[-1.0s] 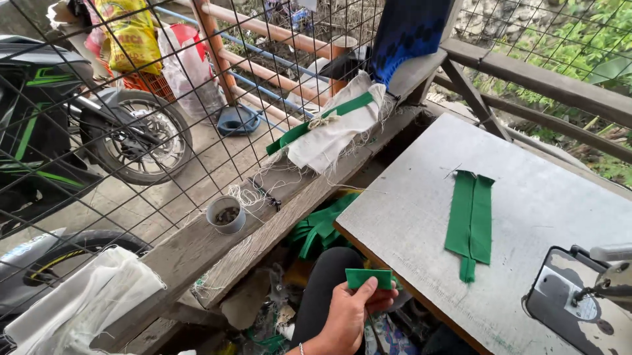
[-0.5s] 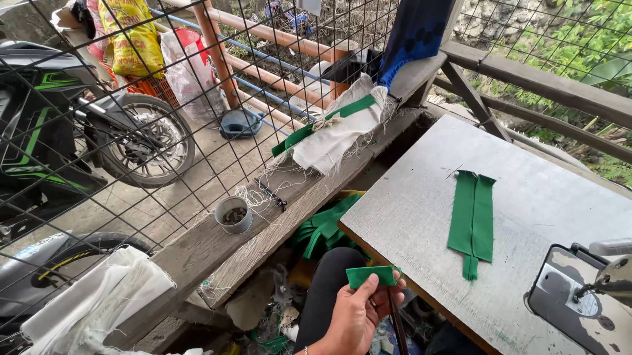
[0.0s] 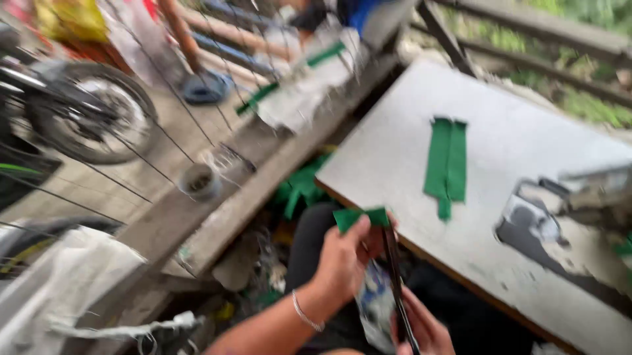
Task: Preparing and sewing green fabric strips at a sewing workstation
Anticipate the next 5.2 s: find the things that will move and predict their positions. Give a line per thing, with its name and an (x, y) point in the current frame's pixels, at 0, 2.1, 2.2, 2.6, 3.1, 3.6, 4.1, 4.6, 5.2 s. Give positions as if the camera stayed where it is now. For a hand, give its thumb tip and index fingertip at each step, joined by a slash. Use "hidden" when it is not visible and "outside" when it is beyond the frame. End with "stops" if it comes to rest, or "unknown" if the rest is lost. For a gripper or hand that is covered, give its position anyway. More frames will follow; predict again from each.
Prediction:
small green fabric tab: (359, 218) (400, 296) (416, 299) (472, 272) (478, 266) (475, 270) (472, 268) (474, 279) (470, 284)
black-handled scissors: (397, 286) hidden (585, 302) stops
left hand: (367, 220)/(386, 217) (392, 297)/(395, 293) (405, 299)/(406, 290) (463, 274)/(471, 274) (471, 275)/(473, 272) (461, 288)/(474, 269) (461, 287)/(474, 271) (476, 262)/(478, 259) (465, 271)/(470, 272)

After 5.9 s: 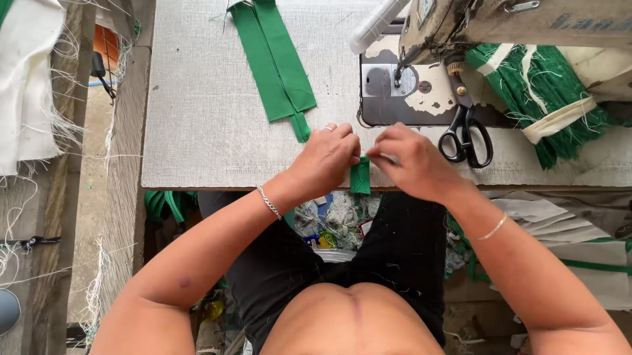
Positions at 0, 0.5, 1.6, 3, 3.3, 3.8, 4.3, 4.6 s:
small green fabric tab: (360, 176) (361, 174) (365, 184) (365, 184) (363, 177) (362, 173) (355, 167) (345, 167)
left hand: (357, 159)/(353, 158) (359, 157)/(356, 161) (352, 191)/(357, 185) (360, 177)/(357, 166) (357, 171)/(354, 160) (358, 164)/(362, 157) (351, 164)/(355, 157) (340, 176)/(335, 167)
right hand: (373, 163)/(373, 160) (367, 158)/(371, 157) (381, 178)/(368, 176) (369, 176)/(374, 172) (368, 173)/(366, 166) (373, 166)/(368, 155) (369, 162)/(367, 153) (351, 162)/(348, 146)

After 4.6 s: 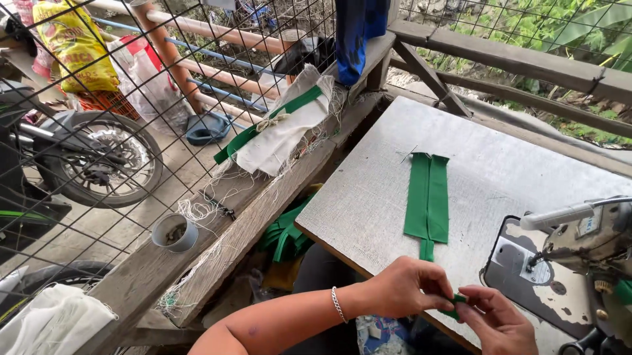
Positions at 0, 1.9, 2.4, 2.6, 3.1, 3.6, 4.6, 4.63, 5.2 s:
small green fabric tab: (454, 307) (386, 267) (380, 265) (405, 265) (467, 287) (494, 309) (370, 336) (363, 334) (387, 296)
black-handled scissors: (595, 338) hidden hidden hidden outside outside outside outside outside
left hand: (451, 310)/(451, 300) (385, 272)/(380, 269) (376, 271)/(372, 267) (400, 273)/(397, 266) (457, 299)/(458, 286) (486, 321)/(479, 311) (374, 346)/(370, 344) (369, 343)/(366, 341) (390, 307)/(388, 300)

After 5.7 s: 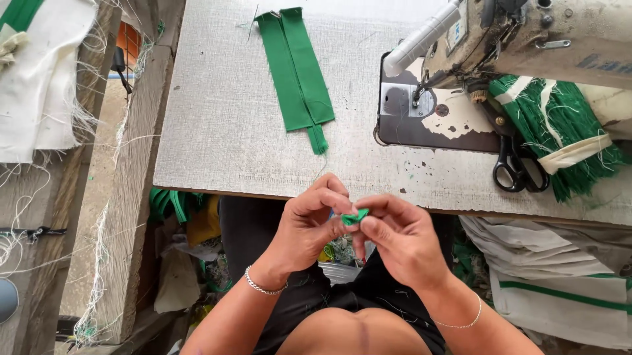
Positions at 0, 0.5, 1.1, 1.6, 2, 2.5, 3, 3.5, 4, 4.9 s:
small green fabric tab: (354, 217) (371, 210) (372, 212) (371, 210) (364, 212) (353, 210) (360, 200) (438, 159) (436, 146) (412, 160)
green fabric zipper panel: (295, 72) (295, 72) (295, 72) (295, 72) (295, 72) (295, 72) (295, 72) (336, 193) (370, 204) (382, 202)
left hand: (355, 222)/(354, 215) (362, 212)/(363, 206) (367, 210)/(369, 203) (370, 221)/(369, 200) (367, 219)/(363, 208) (349, 210)/(346, 205) (306, 149)/(328, 152) (376, 161)/(376, 160) (410, 176)/(402, 145) (417, 175)/(417, 154)
right hand: (364, 226)/(352, 208) (368, 218)/(373, 199) (380, 213)/(372, 206) (380, 208)/(378, 203) (376, 211)/(376, 213) (359, 214)/(357, 207) (373, 202)/(367, 196) (446, 163)/(445, 161) (447, 152)/(448, 146) (428, 164)/(426, 160)

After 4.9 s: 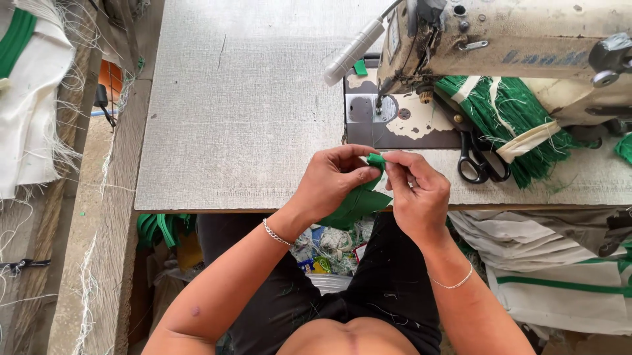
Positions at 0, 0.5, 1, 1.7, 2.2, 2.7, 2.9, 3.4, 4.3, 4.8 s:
small green fabric tab: (375, 160) (366, 162) (365, 171) (320, 146) (374, 154) (358, 176) (360, 177) (359, 180) (369, 179) (374, 178)
green fabric zipper panel: (354, 202) (353, 205) (356, 215) (293, 199) (283, 151) (280, 156) (274, 152) (280, 145) (281, 147) (295, 143)
left hand: (382, 173)/(381, 154) (373, 167)/(371, 168) (370, 183)/(368, 172) (308, 151)/(308, 159) (364, 156)/(374, 146) (364, 177)/(360, 161) (358, 169)/(359, 160) (356, 191)/(356, 183) (363, 182)/(349, 189) (364, 189)/(369, 178)
right hand: (389, 162)/(386, 157) (375, 173)/(372, 165) (379, 171)/(370, 174) (318, 156)/(320, 153) (369, 160)/(368, 166) (370, 174)/(367, 171) (371, 172)/(365, 172) (365, 174)/(367, 173) (371, 180)/(372, 174) (382, 167)/(384, 166)

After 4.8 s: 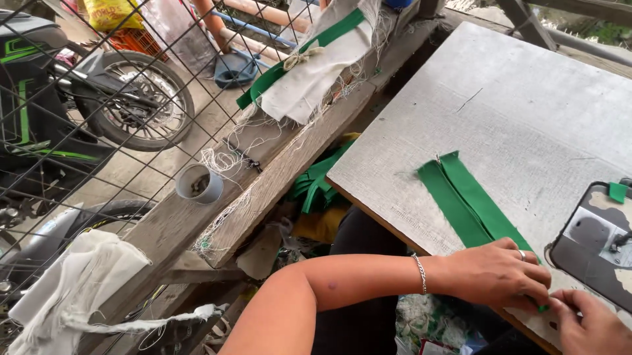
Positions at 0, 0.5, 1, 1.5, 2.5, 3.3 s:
small green fabric tab: (542, 307) (548, 307) (555, 308) (554, 302) (552, 307) (561, 304)
green fabric zipper panel: (472, 212) (469, 210) (484, 213) (485, 206) (469, 219) (469, 218)
left hand: (534, 312)/(547, 305) (507, 301)/(508, 299) (539, 311)/(540, 312) (542, 295)/(542, 297) (516, 320)/(542, 307) (527, 321)/(544, 300)
right hand: (554, 301)/(554, 301) (545, 292)/(546, 292) (546, 326)/(556, 311) (520, 327)/(550, 309) (512, 345)/(541, 315) outside

